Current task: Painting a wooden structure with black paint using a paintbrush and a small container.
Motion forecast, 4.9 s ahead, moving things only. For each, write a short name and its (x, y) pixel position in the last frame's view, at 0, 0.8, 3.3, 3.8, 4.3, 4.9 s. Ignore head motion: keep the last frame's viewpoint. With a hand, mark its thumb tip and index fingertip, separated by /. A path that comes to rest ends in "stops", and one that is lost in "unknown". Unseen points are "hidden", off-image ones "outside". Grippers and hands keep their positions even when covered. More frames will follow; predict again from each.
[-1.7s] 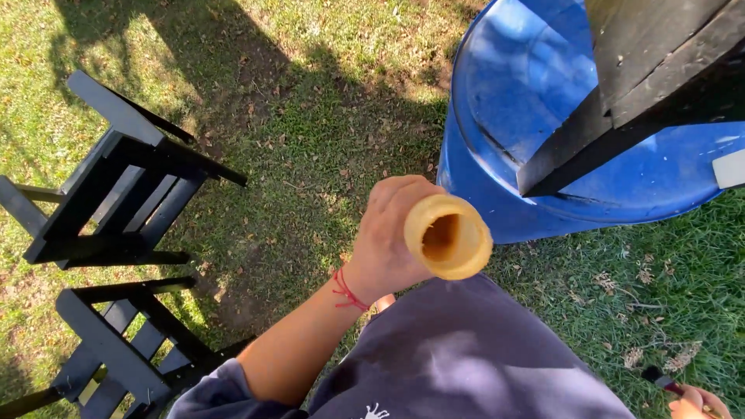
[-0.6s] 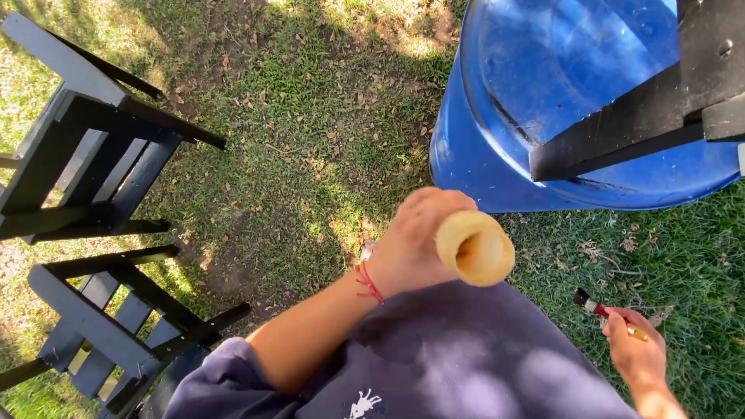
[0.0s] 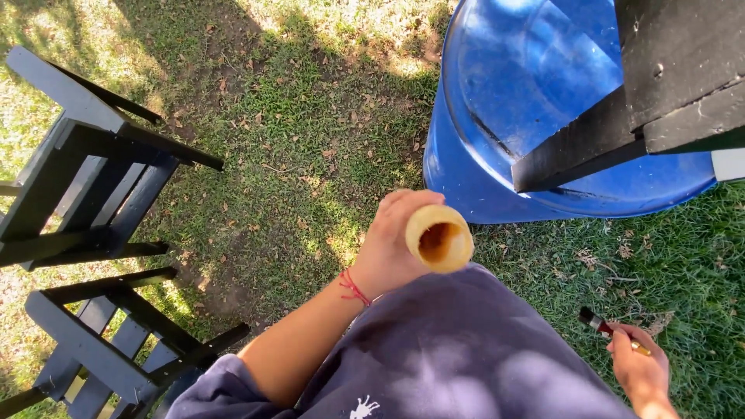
small yellowish plastic jar: (438, 237) (452, 244) (504, 282) (459, 282) (294, 252) (236, 132)
paintbrush with red and gold handle: (613, 333) (619, 339) hidden outside (317, 394) (244, 169)
left hand: (454, 256)/(441, 209) (463, 257)/(453, 208) (501, 246)/(521, 227) (455, 265)/(454, 217) (291, 238)/(285, 196) (234, 107)/(218, 71)

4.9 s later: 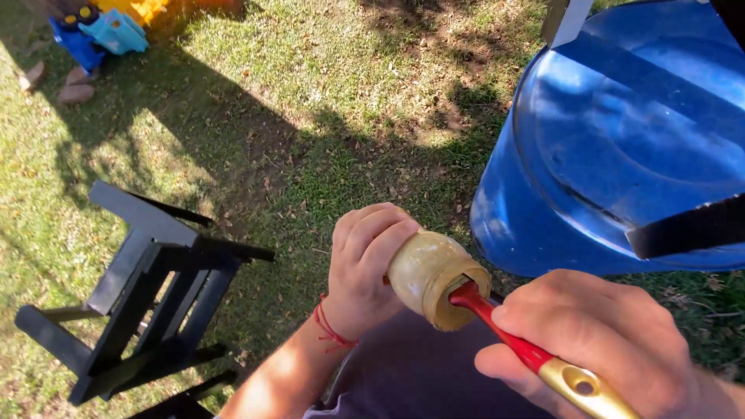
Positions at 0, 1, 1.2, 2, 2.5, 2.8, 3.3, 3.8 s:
small yellowish plastic jar: (434, 278) (450, 51) (417, 47) (412, 41) (476, 52) (513, 1) outside outside
paintbrush with red and gold handle: (512, 335) (466, 59) (418, 27) (436, 98) (513, 88) (556, 32) (696, 109) outside
left hand: (426, 254)/(411, 226) (441, 40)/(467, 27) (410, 45)/(436, 9) (412, 56)/(439, 6) (471, 79)/(505, 25) (489, 34)/outside outside (437, 2)/outside
right hand: (482, 364)/(505, 310) (444, 70)/(468, 44) (402, 28)/(416, 16) (452, 89)/(446, 96) (513, 88)/(522, 88) (556, 23)/(591, 61) (679, 111)/(704, 117) (561, 1)/outside

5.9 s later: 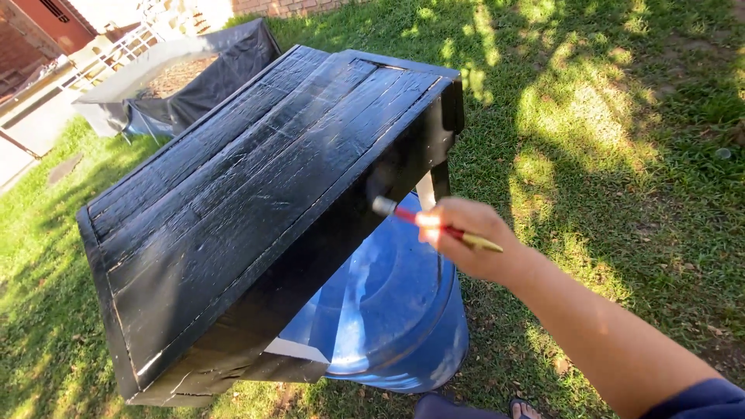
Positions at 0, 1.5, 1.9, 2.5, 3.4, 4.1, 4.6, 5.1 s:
paintbrush with red and gold handle: (433, 225) (320, 396) (301, 372) (338, 333) (272, 412) outside outside outside
right hand: (435, 224)/(429, 229) (314, 395)/(317, 408) (301, 378)/(304, 379) (342, 334)/(337, 329) outside outside outside outside

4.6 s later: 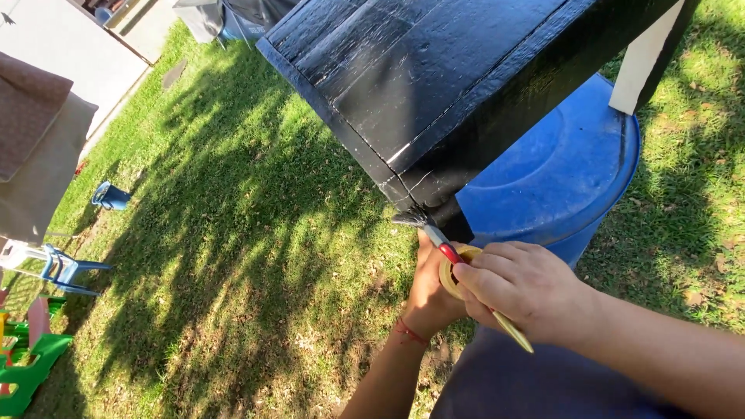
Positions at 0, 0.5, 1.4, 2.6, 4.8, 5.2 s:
small yellowish plastic jar: (458, 271) (462, 274) (466, 281) (476, 276) (482, 277) (491, 272)
paintbrush with red and gold handle: (463, 270) (472, 258) (598, 187) (517, 244) (497, 244) (536, 198)
left hand: (493, 291)/(466, 252) (499, 278)/(475, 244) (494, 287)/(478, 263) (511, 291)/(489, 254) (521, 287)/(486, 239) (520, 292)/(495, 249)
right hand: (462, 291)/(456, 277) (465, 286)/(455, 270) (587, 198)/(591, 209) (527, 261)/(510, 259) (504, 273)/(496, 258) (535, 209)/(533, 201)

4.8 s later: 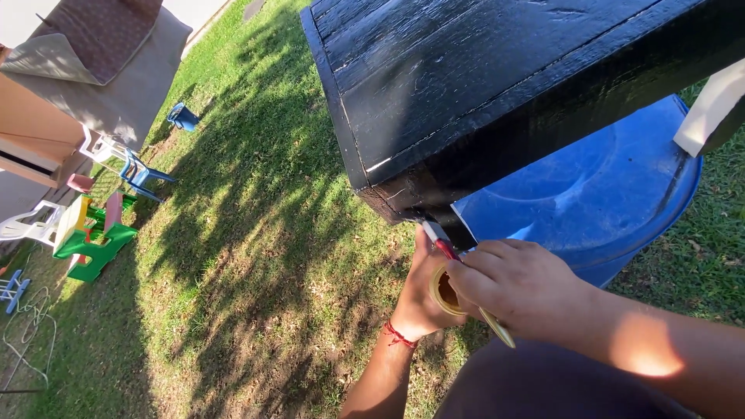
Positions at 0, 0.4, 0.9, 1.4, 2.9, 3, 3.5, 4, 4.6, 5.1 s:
paintbrush with red and gold handle: (459, 267) (504, 235) (481, 261) (527, 223) (534, 233) (536, 248) (522, 226) (505, 229) (519, 224) (646, 199)
left hand: (480, 309)/(464, 256) (473, 315)/(466, 268) (476, 313)/(469, 275) (471, 317)/(464, 270) (472, 313)/(464, 266) (473, 313)/(465, 266) (477, 315)/(468, 269) (478, 305)/(476, 279) (482, 309)/(474, 271) (475, 313)/(468, 264)
right hand: (455, 296)/(453, 279) (502, 245)/(499, 237) (479, 285)/(476, 266) (521, 236)/(520, 225) (523, 246)/(529, 236) (529, 258)/(531, 249) (518, 230)/(519, 233) (507, 243)/(512, 243) (511, 241)/(514, 248) (639, 204)/(624, 238)

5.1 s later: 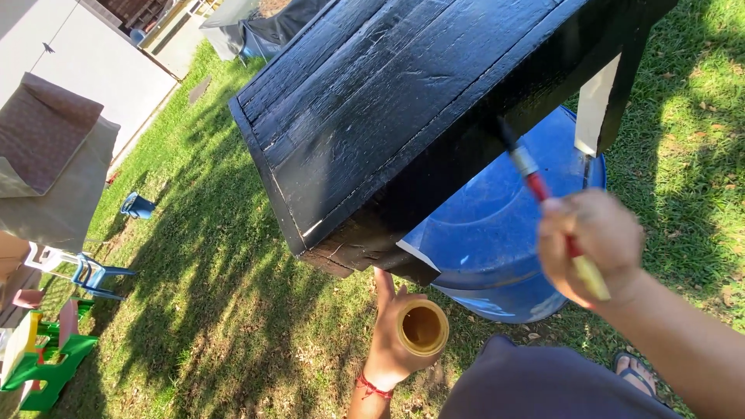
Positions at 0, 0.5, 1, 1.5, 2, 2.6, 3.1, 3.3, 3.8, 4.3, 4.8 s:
paintbrush with red and gold handle: (552, 209) (466, 256) (467, 271) (475, 285) (432, 225) (514, 240) (480, 204) (503, 261) (461, 267) (451, 300) (479, 257)
left hand: (446, 347)/(427, 299) (448, 341)/(432, 302) (451, 341)/(432, 299) (451, 341)/(415, 280) (442, 338)/(412, 276) (444, 342)/(427, 296) (442, 338)/(415, 278) (439, 337)/(417, 283) (431, 344)/(421, 292) (433, 343)/(401, 277) (432, 337)/(426, 304)
right hand: (547, 216)/(546, 247) (462, 269)/(465, 281) (465, 282)/(464, 271) (475, 303)/(466, 284) (426, 247)/(416, 226) (484, 244)/(484, 236) (463, 199)/(464, 190) (508, 280)/(489, 246) (457, 284)/(443, 268) (446, 308)/(437, 296) (462, 268)/(465, 259)

